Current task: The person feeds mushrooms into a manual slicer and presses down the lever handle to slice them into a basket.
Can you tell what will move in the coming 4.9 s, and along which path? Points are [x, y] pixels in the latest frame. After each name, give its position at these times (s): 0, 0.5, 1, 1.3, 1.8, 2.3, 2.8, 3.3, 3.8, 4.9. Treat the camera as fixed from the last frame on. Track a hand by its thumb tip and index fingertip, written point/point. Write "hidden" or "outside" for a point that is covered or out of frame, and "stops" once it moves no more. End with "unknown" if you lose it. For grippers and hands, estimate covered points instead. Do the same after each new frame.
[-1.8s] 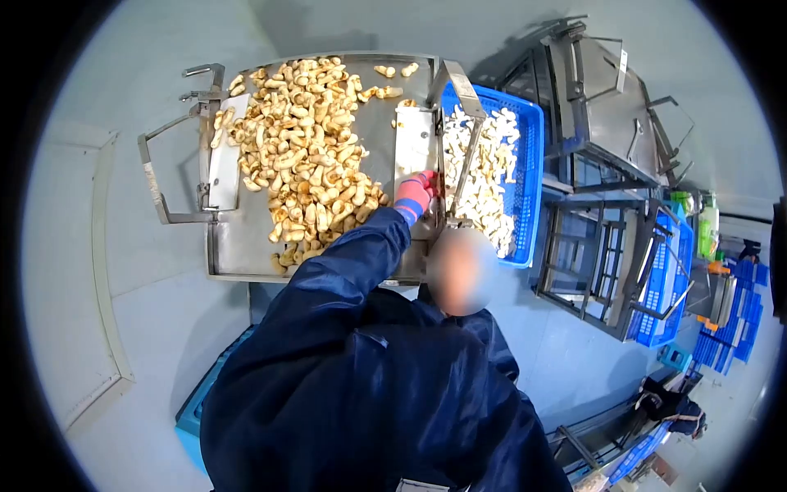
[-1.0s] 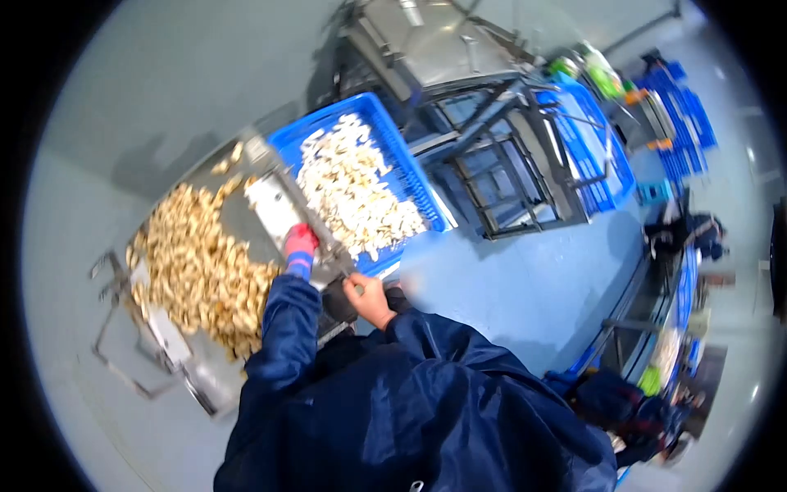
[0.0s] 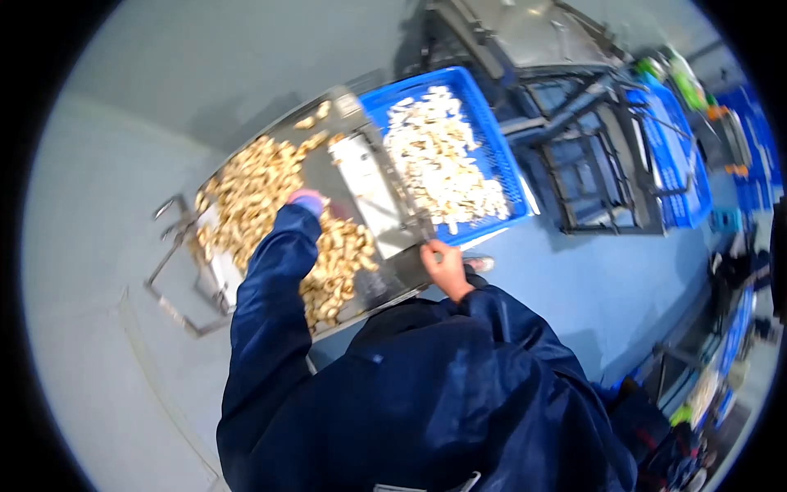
metal slicer lever: [391, 172] [393, 168] [395, 164] [396, 163] [396, 163] [396, 161] [407, 152] [399, 161] [395, 167] [393, 153]
tan mushroom: hidden [314, 193] [378, 185] [369, 182] [379, 183] [392, 194] [395, 192] [395, 194] hidden hidden
tan mushroom: hidden [320, 213] [360, 202] hidden hidden hidden hidden hidden [379, 208] [391, 188]
left hand: [318, 203]/[313, 204] [319, 196]/[323, 191] [355, 182]/[357, 177] [364, 187]/[359, 181] [383, 189]/[370, 179] [391, 198]/[389, 190] [391, 194]/[389, 186] [392, 193]/[392, 188] [373, 181]/[365, 171] [396, 198]/[385, 182]
right hand: [424, 248]/[426, 251] [423, 245]/[428, 252] [423, 247]/[428, 253] [423, 247]/[427, 253] [423, 246]/[428, 252] [420, 242]/[426, 249] [428, 252]/[431, 234] [426, 247]/[433, 230] [435, 245]/[435, 234] [420, 242]/[424, 249]

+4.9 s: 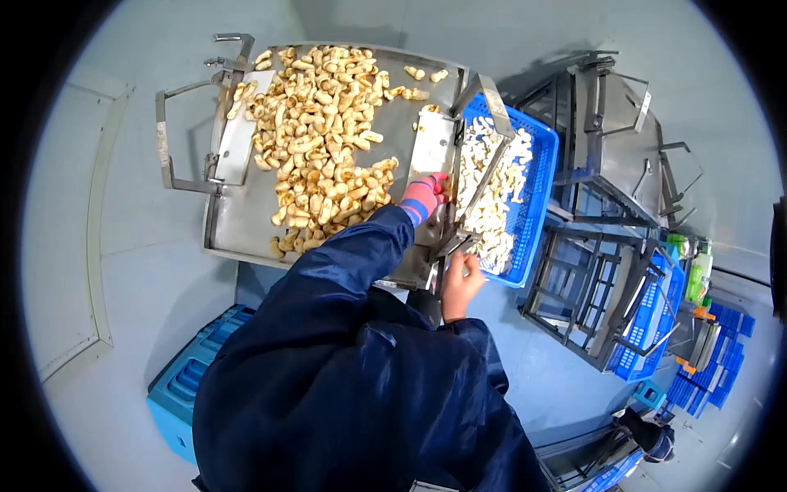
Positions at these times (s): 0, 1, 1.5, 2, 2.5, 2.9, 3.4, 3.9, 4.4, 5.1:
tan mushroom: hidden hidden hidden [386, 157] [386, 157] [386, 157] [386, 157] [442, 181] [447, 194] [449, 191]
left hand: [445, 198]/[446, 178] [443, 192]/[444, 179] [398, 158]/[395, 153] [440, 194]/[444, 185] [442, 195]/[447, 182] [440, 197]/[447, 182] [456, 189]/[458, 181] [436, 170]/[439, 166] [444, 196]/[441, 190] [440, 197]/[446, 183]

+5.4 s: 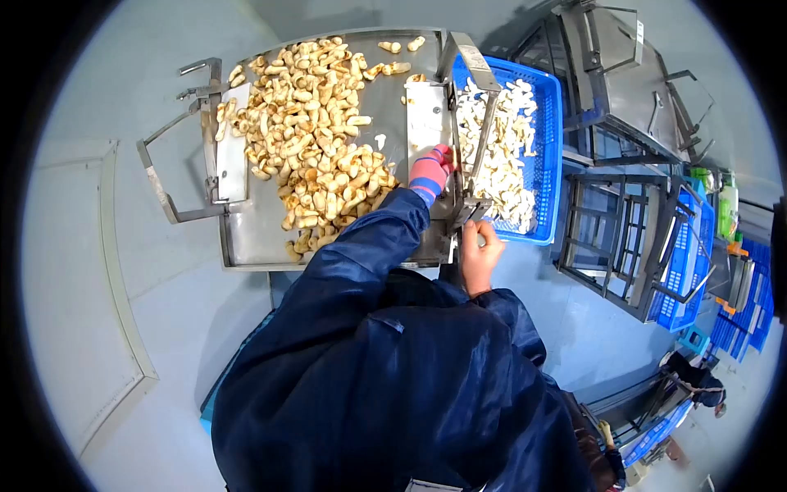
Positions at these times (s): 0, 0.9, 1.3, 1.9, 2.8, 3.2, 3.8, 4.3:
metal slicer lever: [484, 133] [476, 138] [471, 135] [499, 165] [504, 195] [490, 162] [486, 161] [493, 145]
tan mushroom: hidden hidden hidden hidden hidden [429, 134] [434, 154] [428, 180]
left hand: [449, 165]/[450, 152] [445, 155]/[446, 149] [449, 157]/[447, 144] [360, 153]/[361, 135] [443, 134]/[444, 116] [433, 146]/[435, 121] [437, 166]/[433, 142] [434, 193]/[430, 171]
right hand: [467, 225]/[467, 235] [467, 230]/[467, 239] [464, 233]/[462, 236] [470, 243]/[467, 245] [470, 248]/[467, 248] [466, 241]/[464, 242] [462, 244]/[462, 242] [456, 249]/[454, 245]

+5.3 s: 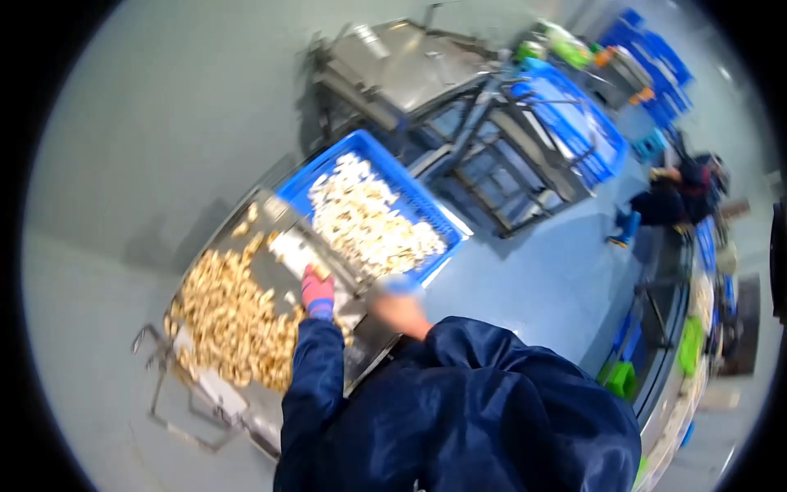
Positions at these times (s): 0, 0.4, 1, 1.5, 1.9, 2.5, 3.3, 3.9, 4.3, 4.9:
metal slicer lever: [320, 246] [330, 239] [329, 239] [323, 238] [326, 238] stops
tan mushroom: [320, 271] [330, 262] [328, 262] [332, 260] [331, 260] hidden hidden hidden hidden hidden
tan mushroom: hidden hidden hidden hidden hidden hidden [301, 280] [334, 269] [336, 263] [337, 262]
left hand: [334, 276]/[314, 265] [334, 271]/[320, 259] [336, 270]/[321, 257] [336, 268]/[324, 257] [335, 270]/[325, 257] [334, 257]/[328, 247] [304, 280]/[295, 274] [339, 275]/[330, 267] stops
right hand: [379, 307]/[375, 298] [376, 302]/[378, 300] [378, 304]/[385, 310] [371, 301]/[381, 306] [377, 304]/[385, 308] [378, 305]/[385, 309] [377, 306]/[385, 310] [381, 308]/[389, 314] [376, 303]/[384, 309] [379, 303]/[388, 308]

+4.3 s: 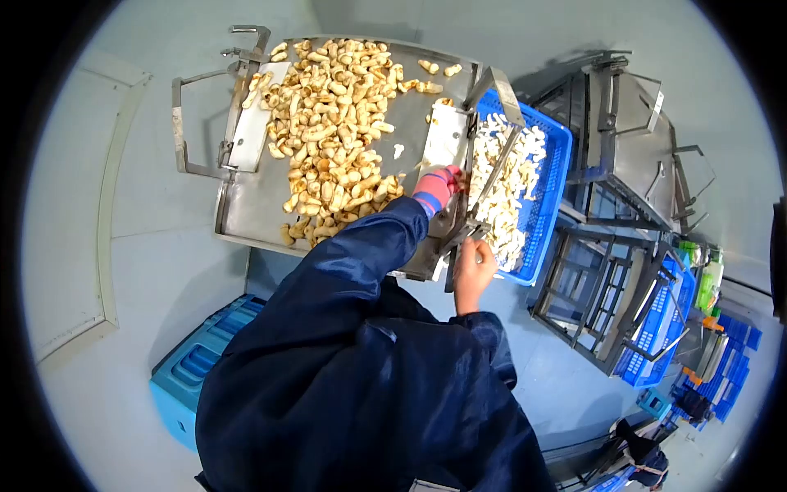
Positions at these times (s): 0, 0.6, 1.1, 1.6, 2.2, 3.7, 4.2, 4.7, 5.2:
tan mushroom: [384, 125] [384, 125] [384, 125] [384, 125] [384, 125] [384, 125] [390, 119] [458, 182] [459, 179]
left hand: [449, 187]/[459, 176] [452, 184]/[458, 173] [473, 176]/[473, 165] [453, 179]/[451, 160] [455, 185]/[457, 169] [460, 180]/[460, 172] [394, 135]/[396, 127] [451, 183]/[452, 174] [452, 184]/[455, 174]

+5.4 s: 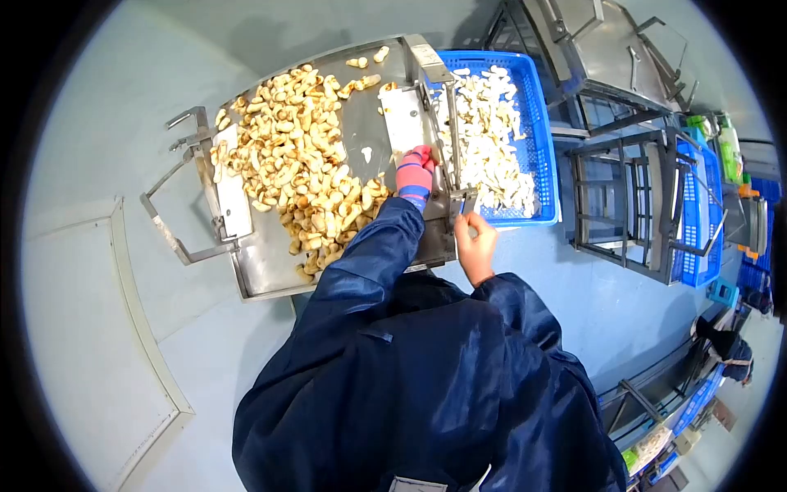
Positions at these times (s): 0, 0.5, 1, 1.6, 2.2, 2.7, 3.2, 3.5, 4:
left hand: [431, 162]/[429, 151] [434, 158]/[431, 149] [433, 162]/[432, 152] [429, 146]/[430, 138] [368, 181]/[378, 160] [432, 154]/[427, 139] [430, 157]/[428, 144] [432, 161]/[434, 152] [433, 164]/[435, 149]

